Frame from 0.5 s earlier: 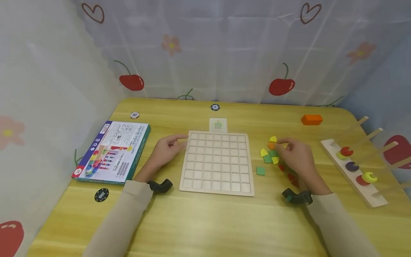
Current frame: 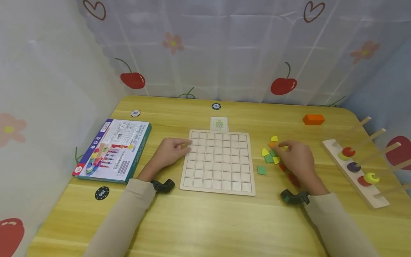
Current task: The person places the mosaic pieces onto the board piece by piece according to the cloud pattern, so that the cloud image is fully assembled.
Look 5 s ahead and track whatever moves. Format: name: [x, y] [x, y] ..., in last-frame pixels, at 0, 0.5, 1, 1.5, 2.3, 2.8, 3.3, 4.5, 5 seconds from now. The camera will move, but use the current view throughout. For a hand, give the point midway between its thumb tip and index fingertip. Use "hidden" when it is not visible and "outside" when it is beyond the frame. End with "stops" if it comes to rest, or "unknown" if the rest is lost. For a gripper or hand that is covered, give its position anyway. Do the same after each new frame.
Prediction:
orange square tile: [272, 145] [272, 144] [270, 142] [249, 140] [220, 142] stops
right hand: [277, 147] [275, 146] [273, 144] [252, 142] [221, 142] [221, 142] [222, 140] [278, 140] [275, 139]

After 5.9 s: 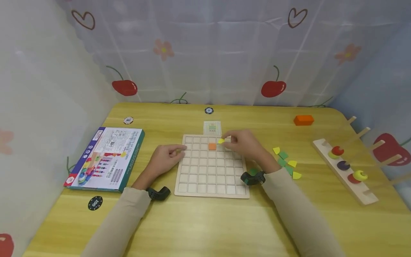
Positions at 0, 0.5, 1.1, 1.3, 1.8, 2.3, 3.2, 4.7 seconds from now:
yellow quarter-circle tile: [221, 141] [204, 146] stops
yellow quarter-circle tile: [276, 150] [276, 150] [276, 150] [276, 150] [276, 150] [276, 149] [275, 149] [238, 146]
right hand: [224, 142] [206, 146] [206, 147] [206, 146] [216, 138] [248, 147] [276, 151] [239, 148]

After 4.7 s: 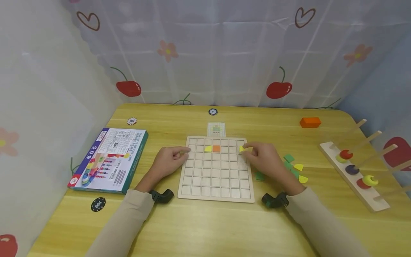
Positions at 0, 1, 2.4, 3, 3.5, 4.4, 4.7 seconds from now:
yellow quarter-circle tile: [242, 148] [224, 148] stops
yellow quarter-circle tile: [275, 164] [275, 164] [276, 162] [274, 162] [275, 164] [249, 159] [236, 159]
right hand: [244, 151] [226, 149] [269, 160] [278, 163] [278, 166] [251, 159] [238, 159]

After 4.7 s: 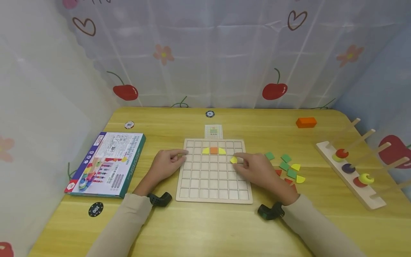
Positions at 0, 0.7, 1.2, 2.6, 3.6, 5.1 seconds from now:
yellow quarter-circle tile: [301, 179] [301, 179] [301, 179] [301, 179] [303, 178] [232, 166]
right hand: [235, 160] [231, 158] [231, 158] [307, 168] [303, 179] [233, 168]

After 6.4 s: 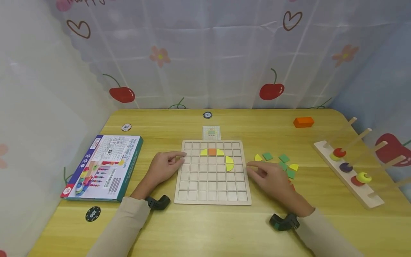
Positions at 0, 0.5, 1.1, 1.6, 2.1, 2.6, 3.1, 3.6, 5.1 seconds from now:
yellow quarter-circle tile: [294, 166] [294, 166] [293, 166] [293, 166] [295, 167] [295, 166] [293, 164] [251, 153] [194, 160]
right hand: [249, 168] [287, 163] [298, 166] [298, 167] [301, 168] [301, 169] [298, 166] [257, 155] [201, 163]

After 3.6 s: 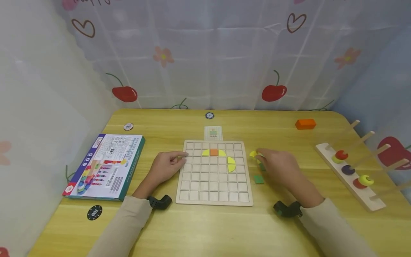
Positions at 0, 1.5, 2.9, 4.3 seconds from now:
yellow quarter-circle tile: [253, 153] [196, 160] stops
yellow quarter-circle tile: [259, 161] [259, 161] [259, 159] [230, 160]
right hand: [259, 156] [203, 163] [263, 164] [233, 162]

